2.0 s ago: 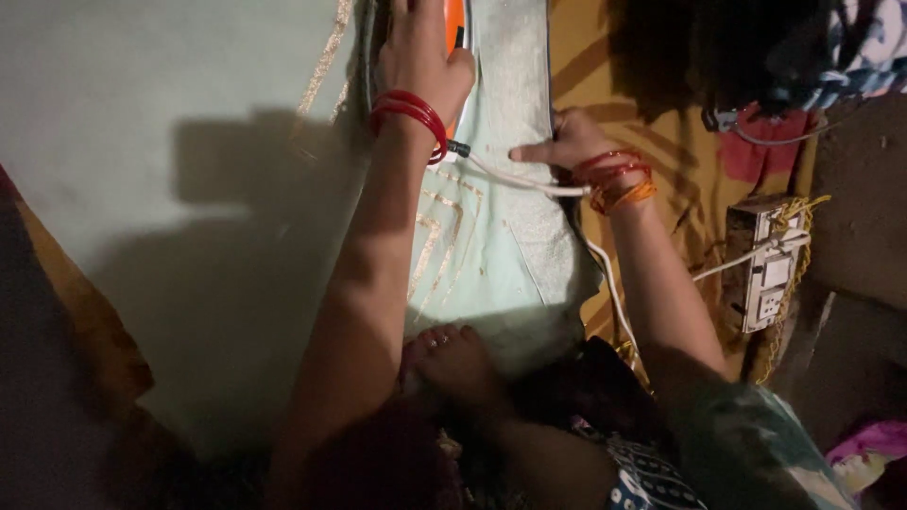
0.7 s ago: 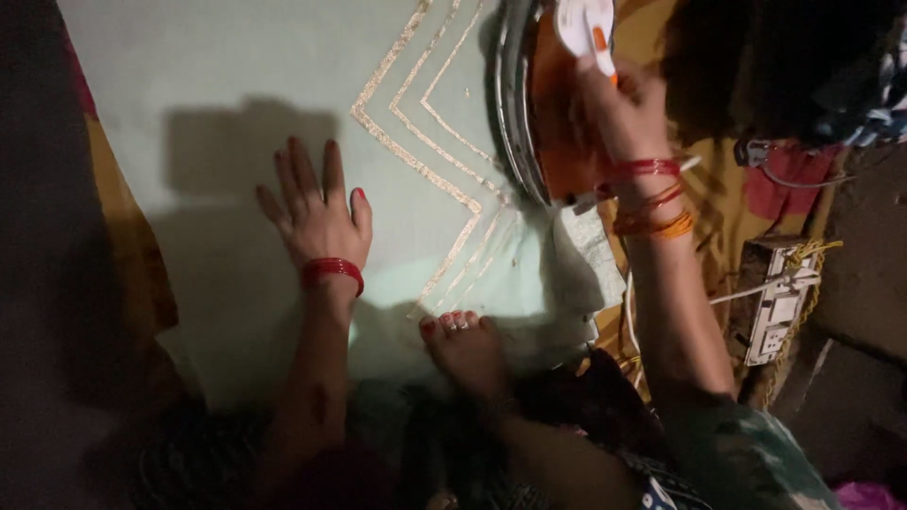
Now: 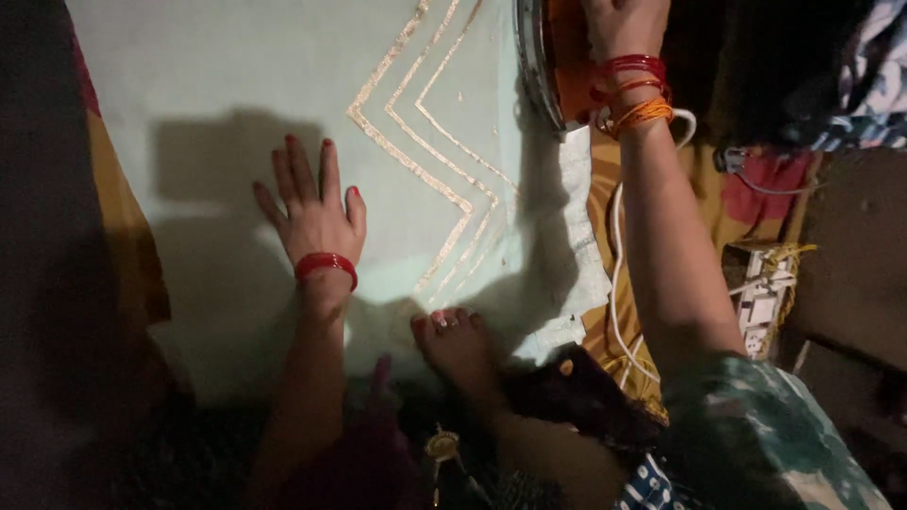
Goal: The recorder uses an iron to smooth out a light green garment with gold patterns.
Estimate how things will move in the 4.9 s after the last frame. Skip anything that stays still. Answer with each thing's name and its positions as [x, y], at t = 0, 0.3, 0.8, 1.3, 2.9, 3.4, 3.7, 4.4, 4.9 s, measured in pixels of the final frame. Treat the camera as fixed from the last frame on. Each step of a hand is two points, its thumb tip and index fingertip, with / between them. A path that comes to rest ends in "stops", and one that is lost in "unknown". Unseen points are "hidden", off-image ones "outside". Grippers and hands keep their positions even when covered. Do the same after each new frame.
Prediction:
orange and white electric iron: [576, 109] [583, 110] [591, 35] [576, 103] hidden [580, 103] [599, 18] [578, 105] [585, 29]
left hand: [352, 189]/[324, 140] [350, 191]/[322, 143] [356, 189]/[328, 142] [355, 189]/[329, 143] [361, 189]/[334, 140] [363, 187]/[337, 141] [368, 181]/[341, 133] [367, 187]/[341, 141] [369, 190]/[343, 144]

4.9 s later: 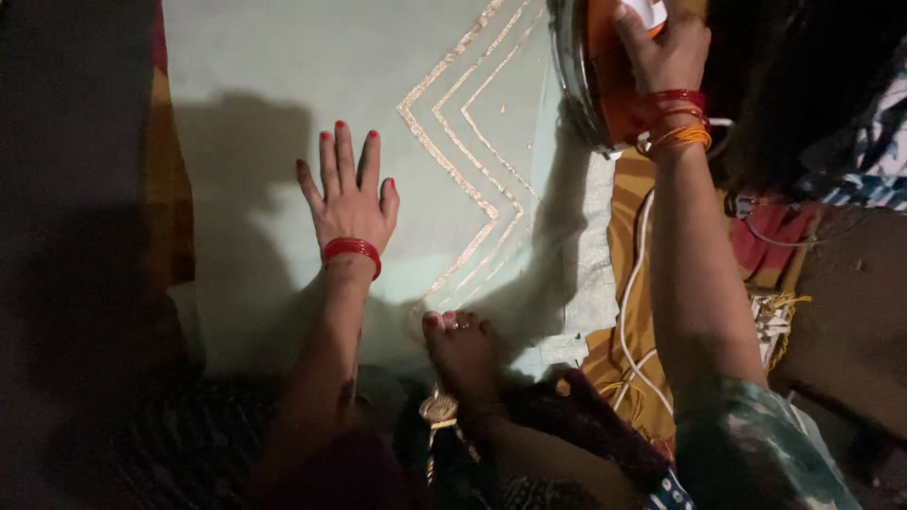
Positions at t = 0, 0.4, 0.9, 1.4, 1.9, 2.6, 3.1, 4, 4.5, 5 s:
orange and white electric iron: [612, 60] [591, 124] [594, 65] [563, 119] [557, 38] [511, 104] [500, 79] [479, 28] [455, 121] [454, 26]
left hand: [387, 182]/[370, 134] [388, 180]/[371, 132] [389, 174]/[371, 126] [309, 198]/[272, 152] [312, 198]/[276, 153] [312, 191]/[277, 148] [317, 186]/[285, 140] stops
right hand: [619, 17]/[643, 1] [591, 106]/[620, 83] [603, 33]/[628, 10] [561, 112]/[593, 96] outside [500, 93]/[534, 80] unknown

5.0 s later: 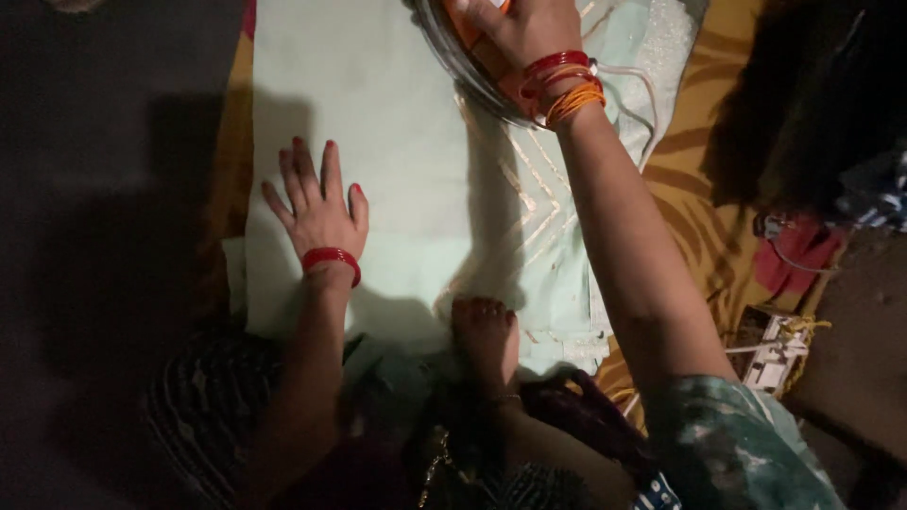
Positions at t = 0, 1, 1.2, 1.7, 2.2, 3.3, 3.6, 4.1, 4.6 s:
orange and white electric iron: [493, 42] [520, 57] [519, 73] [494, 130] hidden [495, 84] [557, 140] [804, 260] [779, 205]
left hand: [354, 186]/[326, 143] [361, 189]/[335, 143] [359, 188]/[335, 143] [360, 191]/[336, 149] [360, 190]/[336, 148] [368, 188]/[345, 146] [372, 189]/[346, 150] [375, 197]/[348, 157] [379, 197]/[355, 159]
right hand: [466, 7]/outside [508, 42]/[539, 24] [515, 53]/[541, 21] [486, 141]/[515, 101] unknown

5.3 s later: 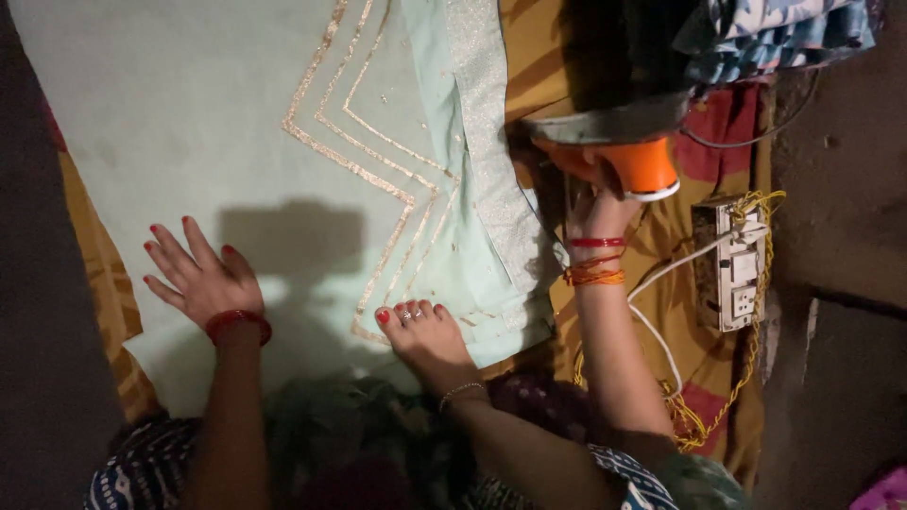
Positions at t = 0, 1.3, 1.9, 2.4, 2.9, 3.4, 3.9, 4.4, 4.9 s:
orange and white electric iron: [616, 142] [603, 150] [603, 150] [614, 133] [624, 159] [626, 146] stops
light green garment with gold zigzag pattern: [291, 191] [291, 191] [291, 191] [291, 191] [291, 191] [291, 191] [291, 191] [299, 209] [284, 216]
left hand: [225, 249]/[183, 220] [229, 251]/[183, 224] [253, 264]/[201, 254] [671, 196]/[631, 169] [518, 204]/[521, 186] [140, 232]/[100, 210] [108, 196]/[82, 201] [114, 193]/[43, 180] [81, 201]/outside
right hand: [401, 328]/[393, 313] [395, 334]/[397, 321] [521, 217]/[526, 211] [603, 203]/[628, 191] [585, 212]/[608, 206] [364, 186]/[351, 155] [324, 165]/[300, 126] [264, 181]/[242, 123] [268, 193]/[253, 118]

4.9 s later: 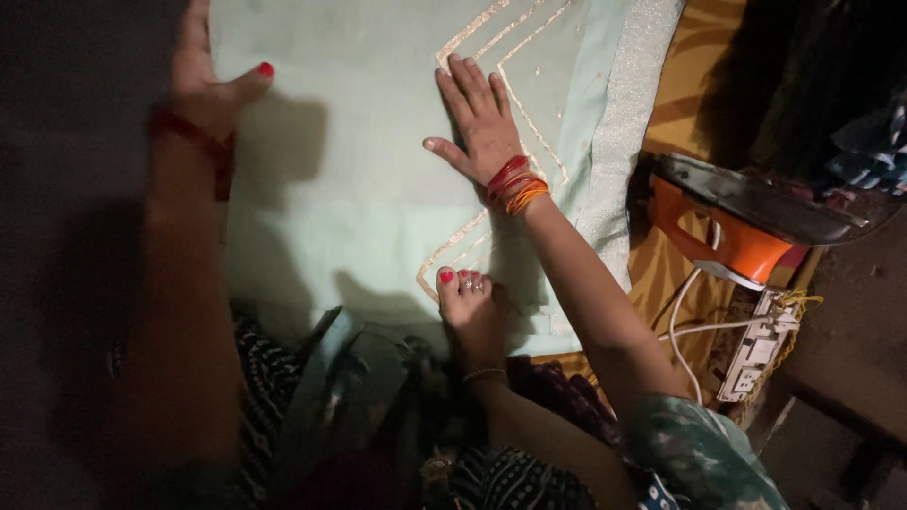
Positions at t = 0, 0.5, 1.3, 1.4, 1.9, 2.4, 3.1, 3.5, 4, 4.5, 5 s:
light green garment with gold zigzag pattern: [422, 167] [423, 168] [416, 166] [415, 166] [424, 183] [436, 198] [441, 193] [442, 190] [449, 185] [447, 174] [429, 149]
left hand: [275, 83]/outside [257, 78]/outside [205, 66]/[179, 5] [202, 68]/[173, 8] [255, 151]/[222, 107] [362, 281]/[366, 247] [388, 309]/[386, 306] [431, 269]/[431, 225] [419, 293]/[411, 241] [346, 123]/[344, 100] [312, 9]/outside
right hand: [424, 141]/[444, 69] [463, 133]/[486, 64] [497, 110]/[499, 79] [500, 105]/[498, 85] [521, 213]/[511, 196] [504, 296]/[490, 281] [529, 309]/[521, 291] [607, 249]/[637, 231] [625, 307]/[629, 297] [534, 155]/[548, 119] [576, 4]/outside

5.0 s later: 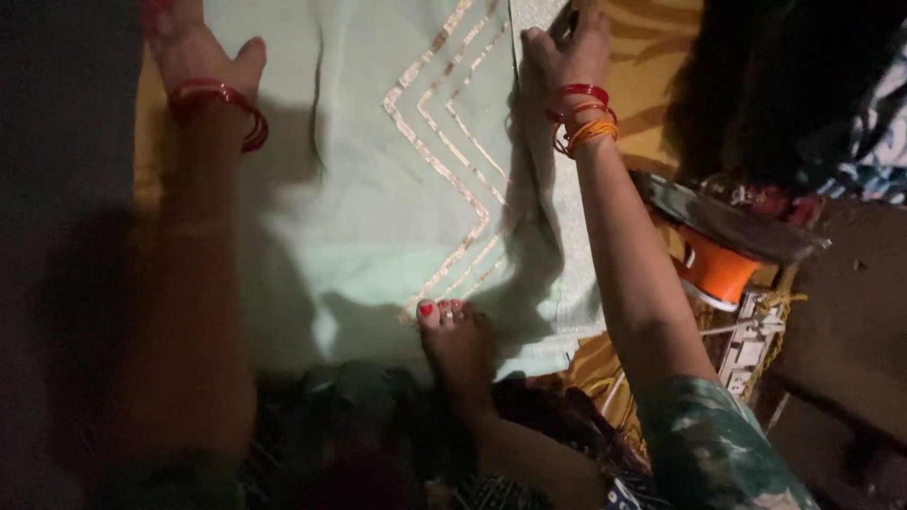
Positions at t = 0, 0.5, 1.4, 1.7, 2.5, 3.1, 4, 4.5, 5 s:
orange and white electric iron: [720, 244] [720, 244] [720, 244] [720, 244] [720, 244] [720, 244] [720, 244] [720, 244] [672, 165]
light green garment with gold zigzag pattern: [390, 184] [364, 199] [386, 203] stops
left hand: [251, 50]/outside [71, 35]/[39, 24] [194, 223]/[142, 194] [209, 217]/[173, 188] [279, 192]/[224, 145] [287, 173]/[241, 130] [301, 189]/[261, 146] [316, 209]/[276, 171] [321, 230]/[284, 188]
right hand: [533, 32]/outside outside [432, 97]/[448, 29] [413, 114]/[427, 47] [482, 156]/[513, 93] [611, 99]/[646, 86] [543, 188]/[586, 152] [452, 334]/[462, 316] [575, 247]/[580, 227]

